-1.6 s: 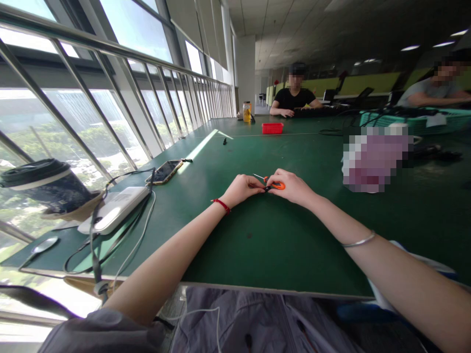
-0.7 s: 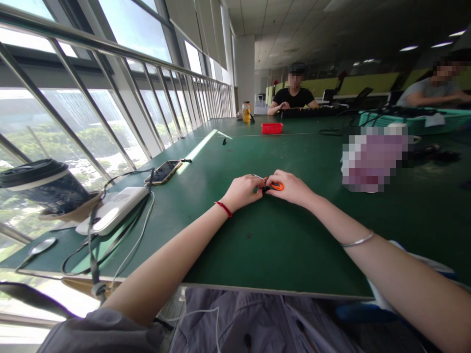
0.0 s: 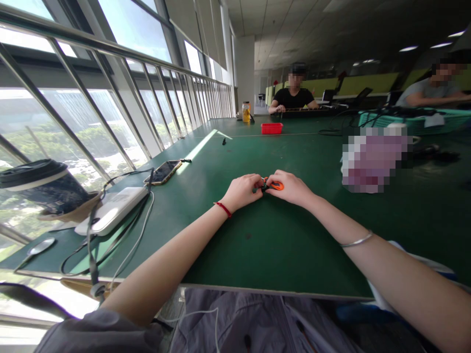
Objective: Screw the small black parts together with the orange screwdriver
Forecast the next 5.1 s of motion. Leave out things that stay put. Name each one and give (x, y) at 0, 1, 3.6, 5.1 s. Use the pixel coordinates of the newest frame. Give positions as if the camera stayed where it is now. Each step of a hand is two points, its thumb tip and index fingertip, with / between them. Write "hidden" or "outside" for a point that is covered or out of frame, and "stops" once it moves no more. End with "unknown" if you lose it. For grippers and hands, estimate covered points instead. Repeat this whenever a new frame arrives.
orange and black screwdriver: (272, 184) (273, 182) (274, 181) (292, 169)
small black plastic part: (263, 188) (263, 187) (195, 182) (267, 194)
left hand: (258, 191)/(262, 189) (261, 192)/(264, 191) (202, 182)/(199, 182) (267, 196)/(267, 194)
right hand: (268, 191)/(268, 188) (269, 188)/(268, 185) (270, 186)/(268, 186) (291, 154)/(299, 164)

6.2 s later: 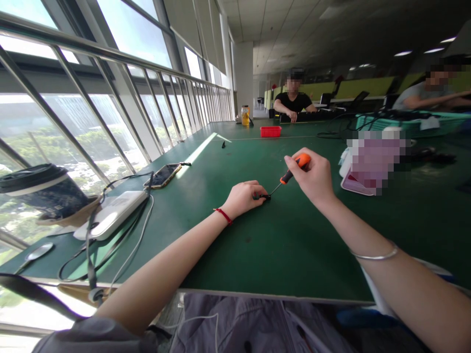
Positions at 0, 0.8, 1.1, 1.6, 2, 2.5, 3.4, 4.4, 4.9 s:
right hand: (286, 159)/(294, 169) (284, 166)/(289, 154) (282, 162)/(287, 161) (281, 164)/(288, 155) (282, 165)/(287, 166) (281, 162)/(289, 162) (281, 167)/(288, 157) (278, 170)/(284, 158) (280, 169)/(282, 164)

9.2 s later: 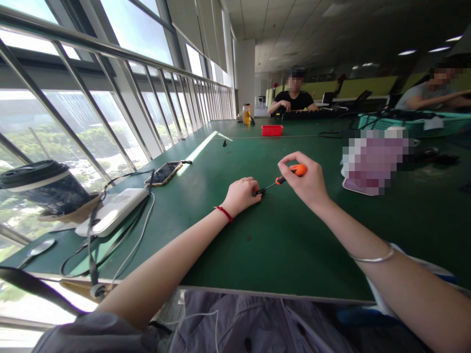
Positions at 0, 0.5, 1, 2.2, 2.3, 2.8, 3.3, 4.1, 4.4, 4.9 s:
right hand: (280, 166)/(283, 167) (279, 167)/(281, 167) (280, 165)/(283, 164) (278, 167)/(286, 155) (278, 166)/(285, 160) (279, 166)/(284, 162) (277, 166)/(282, 166) (278, 167)/(285, 157) (281, 167)/(284, 156) (280, 167)/(287, 152)

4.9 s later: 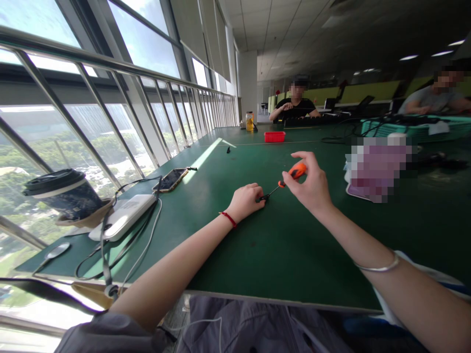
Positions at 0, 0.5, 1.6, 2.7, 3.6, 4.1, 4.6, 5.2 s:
orange and black screwdriver: (287, 179) (288, 184) (291, 183) (280, 185) (279, 194) stops
left hand: (263, 202)/(260, 200) (262, 202)/(260, 200) (263, 200)/(262, 200) (267, 197)/(265, 196) (269, 195)/(269, 195) stops
right hand: (283, 173)/(290, 159) (283, 173)/(287, 166) (287, 171)/(286, 181) (279, 189)/(276, 187) (274, 193)/(272, 198) (273, 192)/(268, 194) (273, 191)/(269, 195) (273, 192)/(270, 197)

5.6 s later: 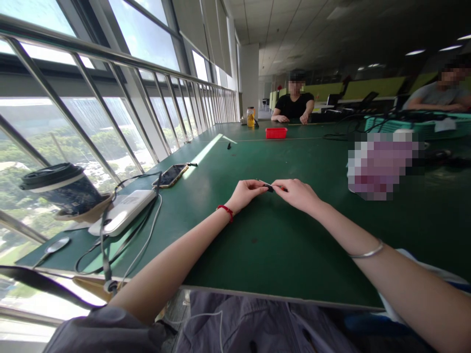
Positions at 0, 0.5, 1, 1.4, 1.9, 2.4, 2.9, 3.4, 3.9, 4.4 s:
orange and black screwdriver: (279, 188) (281, 177) (276, 181) (276, 181) (276, 182) (285, 175) (292, 178) (289, 176) (289, 171) (302, 167)
left hand: (270, 190)/(268, 188) (271, 191)/(269, 188) (272, 191)/(269, 189) (273, 191)/(269, 190) (272, 191)/(268, 190) (271, 191)/(271, 188) (267, 195)/(267, 193) (267, 196)/(268, 192) (270, 198)/(275, 196) (269, 196)/(270, 191)
right hand: (275, 186)/(272, 190) (278, 181)/(277, 181) (276, 185)/(275, 187) (275, 187)/(275, 188) (274, 186)/(273, 189) (281, 180)/(279, 180) (291, 185)/(288, 179) (290, 179)/(290, 169) (288, 175)/(284, 169) (303, 154)/(303, 151)

